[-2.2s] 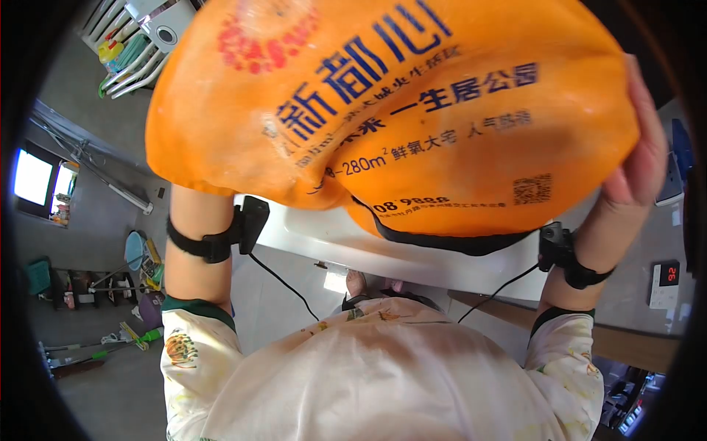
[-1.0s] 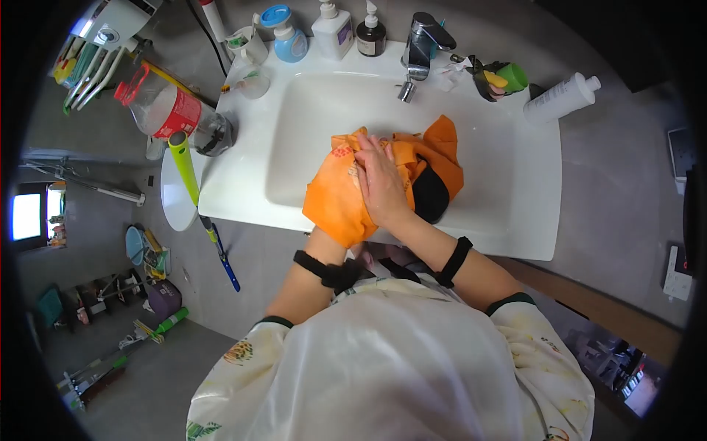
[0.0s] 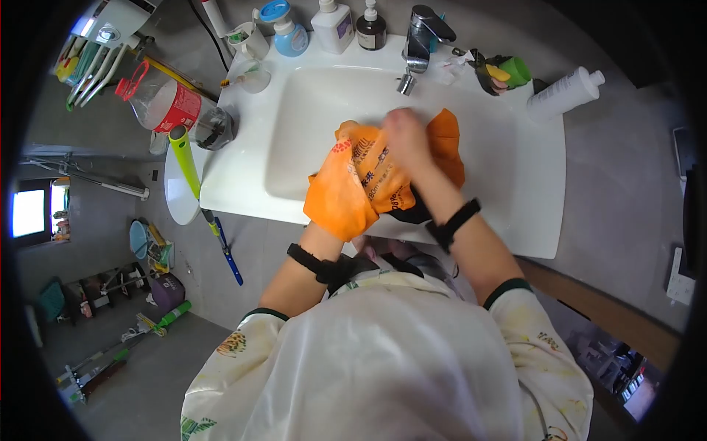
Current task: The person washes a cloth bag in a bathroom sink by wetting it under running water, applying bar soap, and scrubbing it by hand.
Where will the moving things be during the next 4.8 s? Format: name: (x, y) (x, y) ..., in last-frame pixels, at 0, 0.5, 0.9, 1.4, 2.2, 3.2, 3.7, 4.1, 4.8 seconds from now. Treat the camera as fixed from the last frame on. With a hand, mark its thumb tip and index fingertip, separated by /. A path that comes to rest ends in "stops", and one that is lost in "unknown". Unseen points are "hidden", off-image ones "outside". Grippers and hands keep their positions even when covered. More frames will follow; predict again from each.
orange and black cloth bag: (378, 174) (366, 157) (397, 145) (395, 144) (365, 151) (406, 141) (384, 154) (399, 148) (390, 162)
white bar of soap: hidden hidden hidden hidden (424, 148) (492, 134) (458, 130) hidden hidden
left hand: (340, 161)/(362, 148) (332, 138)/(354, 131) (352, 140)/(380, 129) (340, 145)/(363, 134) (312, 128)/(347, 118) (299, 133)/(306, 137) (336, 138)/(356, 120) (345, 137)/(369, 120) (334, 170)/(359, 157)
right hand: (387, 120)/(390, 121) (427, 127)/(425, 129) (383, 120)/(381, 111) (356, 138)/(354, 130) (405, 144)/(412, 123) (487, 98)/(470, 90) (445, 96)/(433, 93) (363, 128)/(365, 120) (353, 159)/(349, 143)

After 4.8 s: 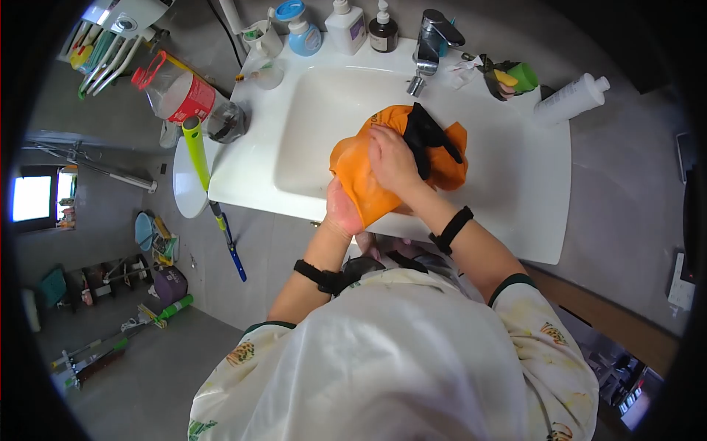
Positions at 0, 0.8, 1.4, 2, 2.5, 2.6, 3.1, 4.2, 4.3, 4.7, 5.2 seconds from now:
orange and black cloth bag: (398, 160) (396, 151) (391, 173) (385, 176) (379, 173) (381, 176) (382, 167) (369, 166) (362, 166) (371, 156) (373, 156)
left hand: (343, 166)/(368, 154) (339, 170)/(354, 152) (372, 173)/(376, 163) (379, 181)/(372, 160) (379, 173)/(368, 146) (378, 172)/(368, 145) (373, 170)/(365, 143) (372, 164)/(367, 138) (380, 162)/(372, 133) (370, 151)/(370, 125) (330, 140)/(355, 127)
right hand: (363, 156)/(359, 141) (350, 155)/(347, 149) (401, 139)/(404, 130) (366, 150)/(372, 130) (366, 143)/(367, 126) (371, 130)/(374, 117) (354, 158)/(348, 140) (394, 115)/(390, 111) (374, 130)/(375, 122) (382, 123)/(381, 119) (367, 127)/(364, 117)

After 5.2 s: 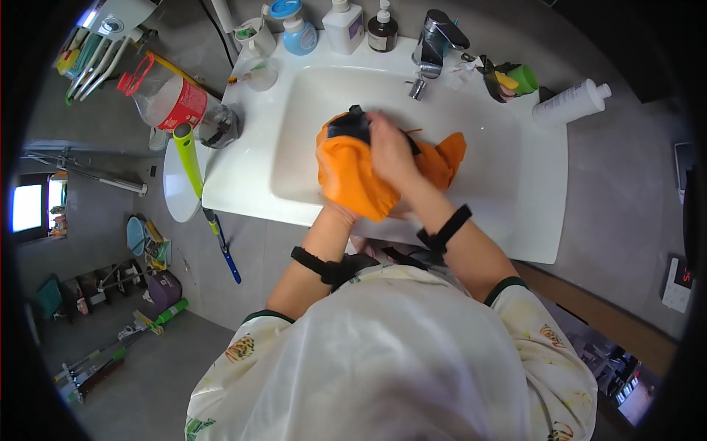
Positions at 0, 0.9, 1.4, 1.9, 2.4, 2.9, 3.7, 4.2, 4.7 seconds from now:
orange and black cloth bag: (376, 163) (390, 154) (388, 158) (388, 159) (386, 161) (377, 164) (382, 156) (356, 147) (365, 154)
left hand: (331, 147)/(356, 133) (332, 146)/(359, 130) (335, 154)/(367, 138) (339, 157)/(368, 143) (334, 157)/(364, 143) (334, 154)/(364, 138) (326, 159)/(355, 149) (308, 129)/(321, 123) (295, 165)/(332, 141)
right hand: (370, 133)/(365, 122) (357, 147)/(360, 125) (359, 144)/(354, 128) (359, 154)/(355, 136) (348, 167)/(336, 150) (354, 150)/(349, 138) (322, 170)/(322, 162) (387, 149)/(393, 155) (341, 200)/(343, 193)

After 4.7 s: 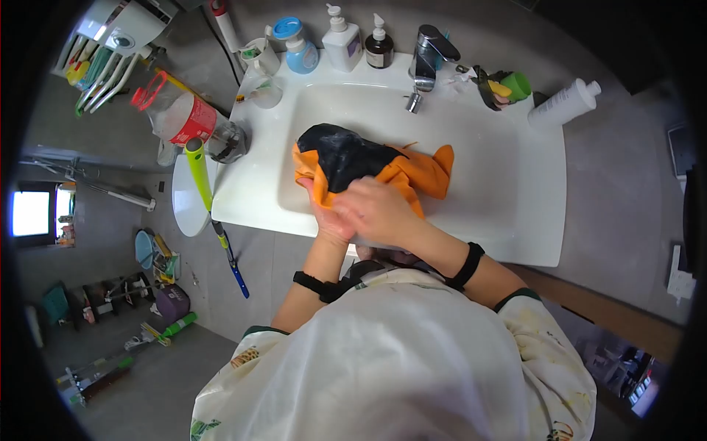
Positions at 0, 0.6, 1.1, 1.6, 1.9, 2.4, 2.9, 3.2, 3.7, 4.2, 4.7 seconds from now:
orange and black cloth bag: (365, 165) (368, 174) (367, 184) (367, 190) (369, 188) (359, 174) (361, 183) (361, 183) (364, 189) (361, 192) (350, 193)
left hand: (300, 177)/(334, 154) (324, 176)/(350, 161) (341, 181)/(366, 168) (336, 186)/(360, 176) (336, 182)/(359, 175) (333, 165)/(360, 156) (356, 177)/(367, 160) (363, 178)/(372, 162) (371, 185)/(369, 164) (370, 188)/(370, 166) (360, 198)/(353, 174)
right hand: (343, 208)/(345, 201) (345, 178)/(340, 166) (361, 153)/(358, 149) (369, 159)/(367, 162) (368, 178)/(371, 181) (397, 148)/(390, 146) (358, 177)/(362, 159) (370, 177)/(366, 164) (364, 173)/(363, 154) (377, 159)/(374, 153) (390, 140)/(396, 126)

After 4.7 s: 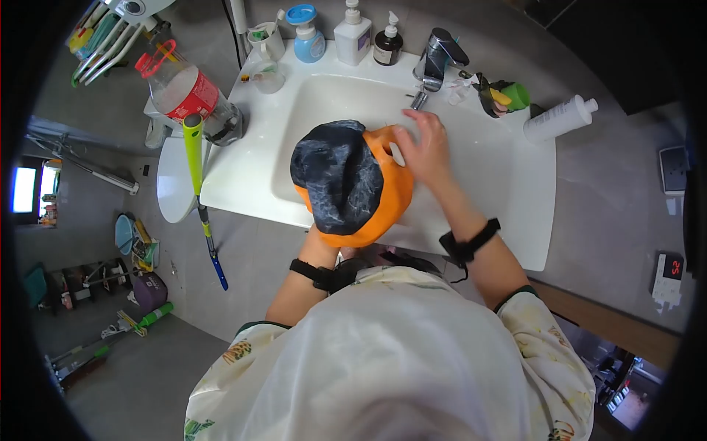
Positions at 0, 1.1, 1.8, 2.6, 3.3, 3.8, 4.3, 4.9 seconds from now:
orange and black cloth bag: (353, 183) (370, 167) (389, 168) (408, 159) (404, 167) (403, 166) (394, 167) (390, 163)
left hand: (363, 189)/(358, 164) (322, 134)/(346, 127) (326, 150)/(358, 145) (372, 159)/(394, 156) (352, 172)/(376, 159) (353, 167)/(375, 156) (357, 162)/(384, 155) (344, 157)/(371, 145)
right hand: (398, 134)/(404, 121) (420, 147)/(412, 150) (462, 139)/(455, 140) (386, 159)/(384, 144) (377, 154)/(377, 145) (360, 168)/(360, 153) (379, 153)/(380, 143) (384, 147)/(385, 144)

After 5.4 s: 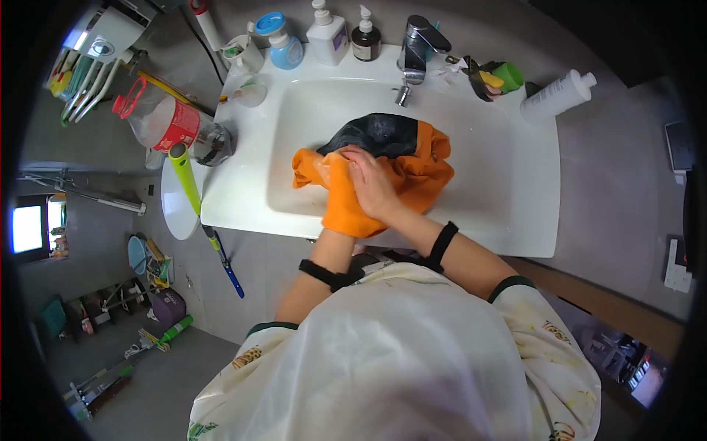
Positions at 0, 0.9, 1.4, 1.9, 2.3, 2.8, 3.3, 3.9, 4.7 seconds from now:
orange and black cloth bag: (378, 168) (369, 179) (365, 180) (358, 183) (356, 180) (360, 182) (357, 185) (361, 179) (358, 173)
left hand: (366, 170)/(359, 147) (380, 167)/(372, 154) (363, 169)/(354, 158) (376, 172)/(370, 155) (378, 183)/(372, 153) (365, 179)/(362, 168) (378, 187)/(379, 164) (369, 170)/(365, 150) (340, 155)/(356, 150)
right hand: (361, 158)/(356, 150) (353, 144)/(353, 128) (342, 161)/(336, 151) (346, 147)/(343, 143) (341, 163)/(337, 150) (350, 142)/(348, 137) (360, 124)/(363, 126) (332, 174)/(325, 162) (365, 151)/(364, 152)

